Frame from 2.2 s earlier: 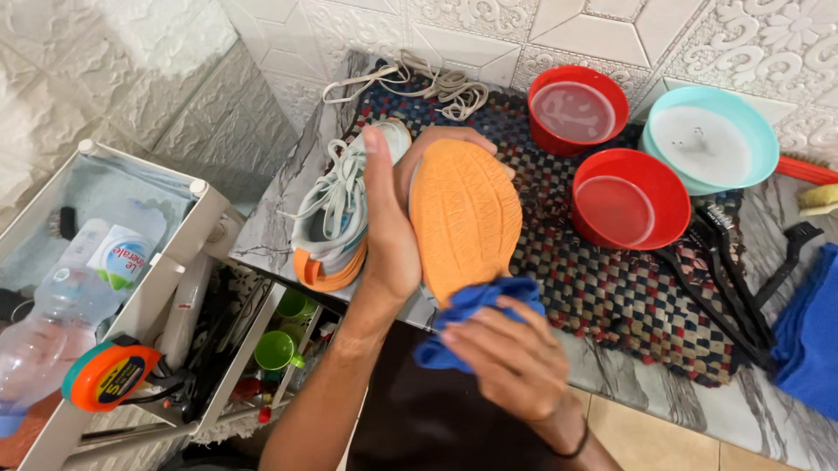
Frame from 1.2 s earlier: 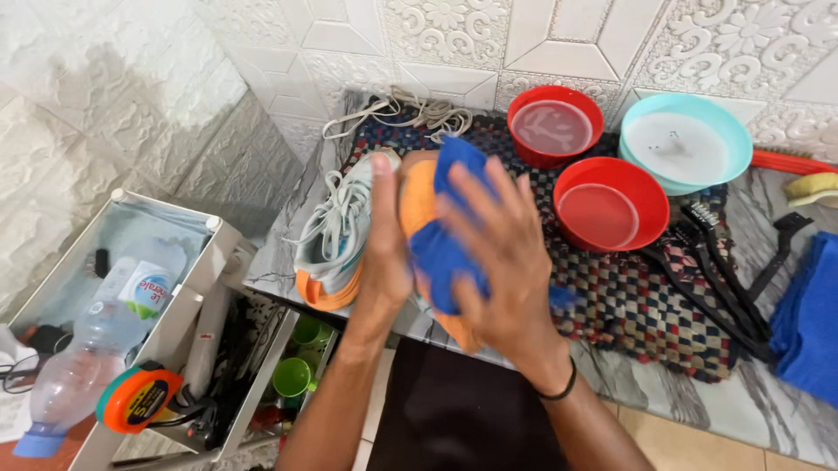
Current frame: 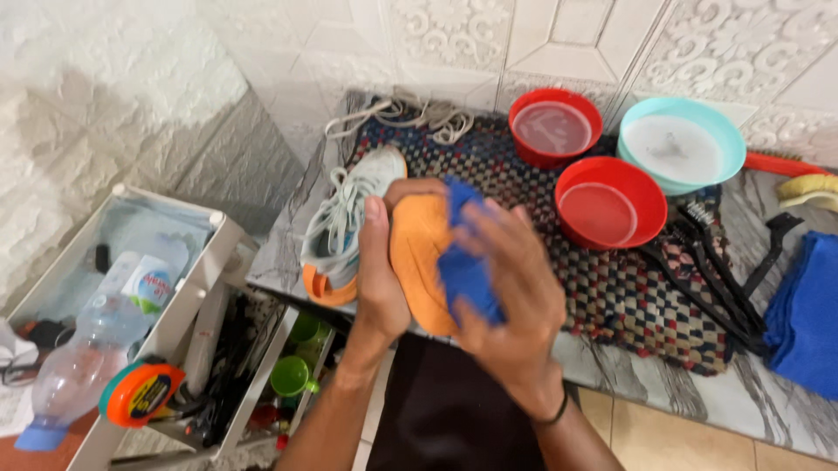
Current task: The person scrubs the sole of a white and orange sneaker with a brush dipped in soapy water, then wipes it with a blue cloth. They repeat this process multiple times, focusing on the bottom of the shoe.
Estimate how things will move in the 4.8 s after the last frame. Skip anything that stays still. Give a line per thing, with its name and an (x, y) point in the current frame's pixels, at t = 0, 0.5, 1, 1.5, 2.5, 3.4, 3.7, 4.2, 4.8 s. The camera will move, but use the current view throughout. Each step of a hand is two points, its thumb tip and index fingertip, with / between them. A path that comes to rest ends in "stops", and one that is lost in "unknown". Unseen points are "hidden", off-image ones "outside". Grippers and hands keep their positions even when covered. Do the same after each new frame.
white sneaker with orange sole: (423, 266) (432, 274) (341, 273) (370, 282) (493, 276) (514, 290) (510, 289) (521, 273) (517, 271)
blue cloth: (467, 259) (504, 273) (523, 320) (463, 274) stops
black scrubbing brush: (723, 259) (723, 259) (723, 259) (723, 259) (723, 259) (810, 179) (723, 138) (733, 118) (630, 105)
left hand: (370, 209)/(446, 207) (367, 212)/(442, 213) (152, 246)/(217, 211) (251, 409)/(266, 331) (434, 151)/(473, 163) (495, 161)/(542, 198) (486, 166)/(527, 187) (494, 149)/(543, 196) (502, 142)/(518, 189)
right hand: (461, 294)/(461, 242) (513, 274)/(512, 242) (513, 349)/(510, 309) (496, 332)/(460, 261) (587, 357)/(613, 313) (817, 213)/(834, 194) (747, 147)/(738, 151) (757, 127)/(760, 123) (637, 121)/(647, 116)

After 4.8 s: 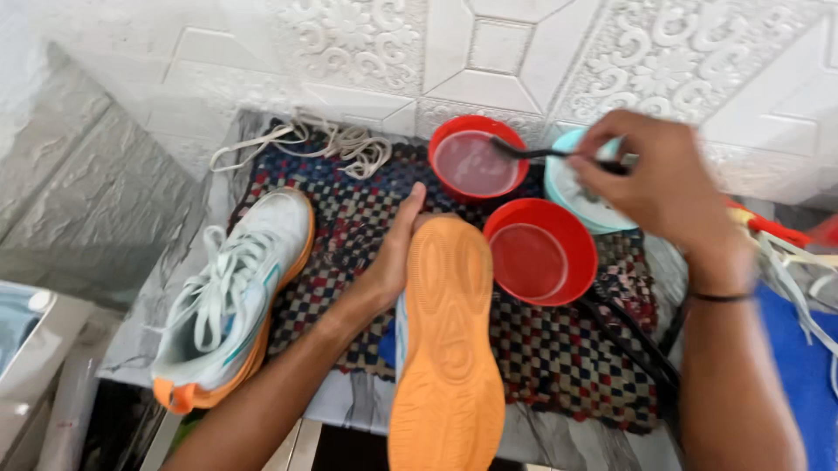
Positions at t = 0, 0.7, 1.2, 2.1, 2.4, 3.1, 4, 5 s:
white sneaker with orange sole: (448, 348) (447, 355) (447, 354) (440, 357) (437, 361) (440, 371) (441, 375) (433, 385)
black scrubbing brush: (563, 156) (549, 160) (571, 226) (596, 222) (590, 232) (533, 242) (535, 207) (498, 279)
left hand: (424, 192)/(444, 247) (429, 210)/(482, 257) (422, 205)/(478, 265) (417, 200)/(489, 255) (423, 208)/(490, 262) (454, 226)/(487, 297) (461, 248)/(444, 292) (465, 260)/(458, 294)
right hand: (571, 171)/(580, 166) (562, 171)/(570, 168) (589, 237)/(576, 224) (617, 233)/(592, 223) (612, 243)/(587, 235) (531, 201)/(554, 234) (514, 218)/(517, 250) (467, 284)/(495, 272)

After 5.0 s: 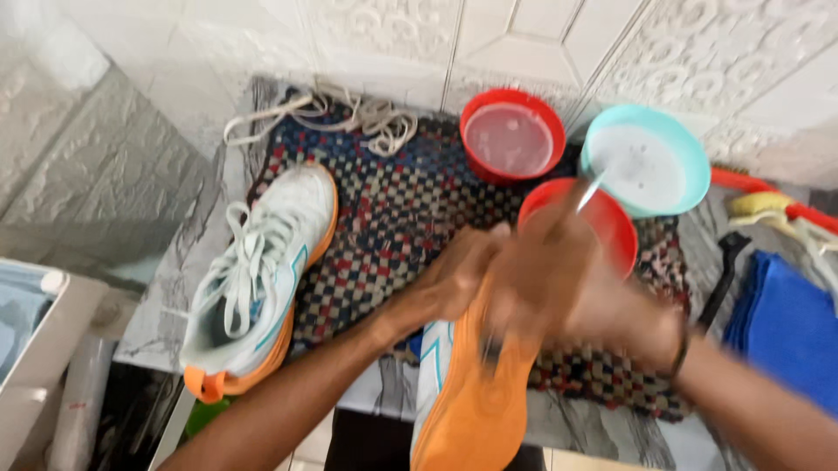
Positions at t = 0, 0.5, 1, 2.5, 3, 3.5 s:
white sneaker with orange sole: (474, 373) (474, 373) (485, 367) (483, 361) (478, 356) (476, 362)
black scrubbing brush: (543, 264) (529, 278) (554, 243) (586, 240) (586, 259) (564, 295)
left hand: (509, 244)/(499, 279) (507, 245)/(494, 278) (508, 234)/(499, 287) (500, 230)/(519, 283) (498, 227)/(515, 276) (502, 230)/(512, 289)
right hand: (509, 269)/(540, 257) (507, 240)/(541, 238) (513, 265)/(535, 250) (506, 321)/(532, 299) (519, 288)/(554, 320) (498, 327)/(543, 325)

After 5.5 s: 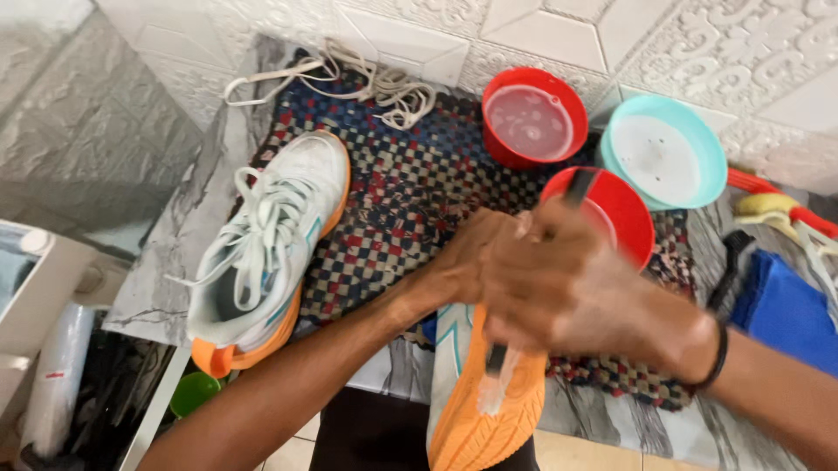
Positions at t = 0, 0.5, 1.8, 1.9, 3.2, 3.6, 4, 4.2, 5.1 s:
white sneaker with orange sole: (486, 366) (486, 369) (502, 352) (498, 348) (489, 346) (495, 350) (498, 347) (488, 348) (497, 349)
black scrubbing brush: (538, 272) (552, 277) (572, 234) (592, 224) (535, 347) (559, 293) (607, 239) (538, 337) (556, 282)
left hand: (513, 226)/(503, 254) (536, 241)/(516, 274) (525, 233)/(524, 258) (529, 222)/(544, 259) (531, 219)/(523, 253) (526, 219)/(551, 258) (530, 221)/(539, 269) (536, 268)/(529, 252) (521, 241)/(542, 236)
right hand: (516, 206)/(540, 233) (499, 294)/(532, 310) (530, 301)/(553, 244) (523, 318)/(546, 238) (523, 355)/(532, 355) (529, 347)/(528, 302) (545, 262)/(586, 280) (550, 335)/(525, 308) (525, 282)/(566, 293)

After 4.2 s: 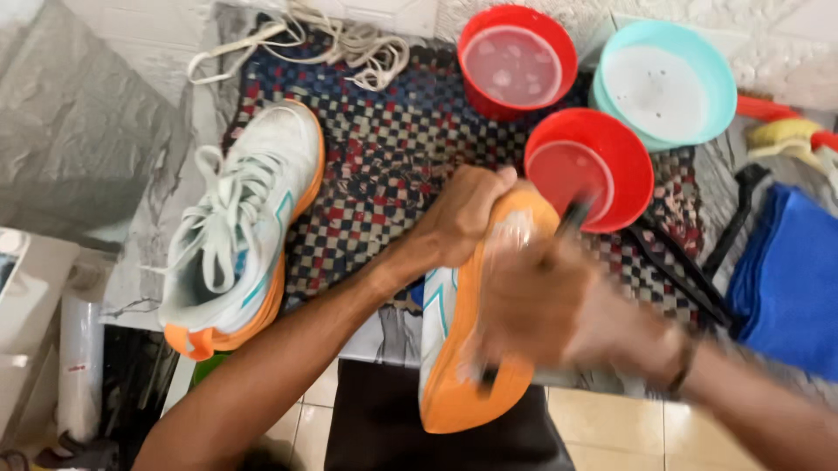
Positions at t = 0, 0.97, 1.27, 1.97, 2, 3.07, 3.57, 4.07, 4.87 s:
black scrubbing brush: (533, 294) (545, 235) (601, 113) (601, 124) (606, 115) (530, 296) (536, 282) (548, 237) (749, 215)
blue cloth: (788, 275) (788, 275) (788, 275) (788, 275) (788, 275) (788, 275) (788, 275) (788, 275) outside
left hand: (519, 222)/(513, 206) (501, 194)/(525, 187) (502, 185)/(534, 185) (498, 188)/(526, 197) (497, 196)/(524, 190) (488, 183)/(516, 194) (494, 197)/(512, 194) (516, 221)/(519, 222) (489, 171)/(528, 213)
right hand: (538, 291)/(510, 265) (500, 238)/(549, 245) (539, 128)/(590, 124) (506, 239)/(541, 206) (504, 229)/(536, 214) (499, 317)/(531, 293) (496, 303)/(536, 296) (541, 278)/(553, 295) outside

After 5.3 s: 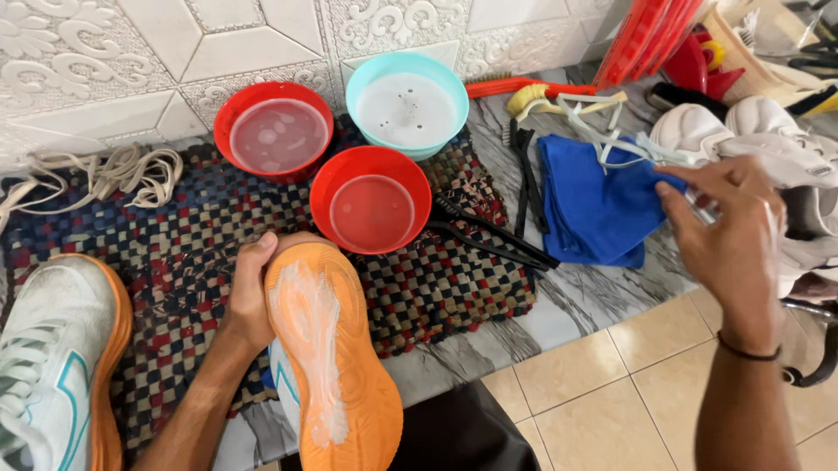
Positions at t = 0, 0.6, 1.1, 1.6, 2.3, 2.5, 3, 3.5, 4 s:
white sneaker with orange sole: (327, 360) (336, 365) (331, 391) (325, 344) (317, 358) (310, 360) (309, 359) (313, 361) (305, 371)
blue cloth: (613, 200) (666, 207) (225, 358) (275, 409) (306, 442) outside (266, 442) (324, 439) (316, 404)
left hand: (272, 241)/(338, 263) (290, 252)/(331, 250) (299, 276)/(296, 256) (276, 241)/(312, 265) (263, 242)/(334, 251) (253, 245)/(329, 257) (255, 243)/(330, 255) (258, 246)/(332, 256) (253, 245)/(327, 263)
right hand: (665, 194)/(666, 177) (690, 172)/(681, 157) (286, 405)/(236, 349) (337, 464)/(292, 417) (350, 441)/(329, 414) outside/(338, 467) (318, 406)/(305, 371) (367, 405)/(347, 384) (355, 381)/(344, 353)

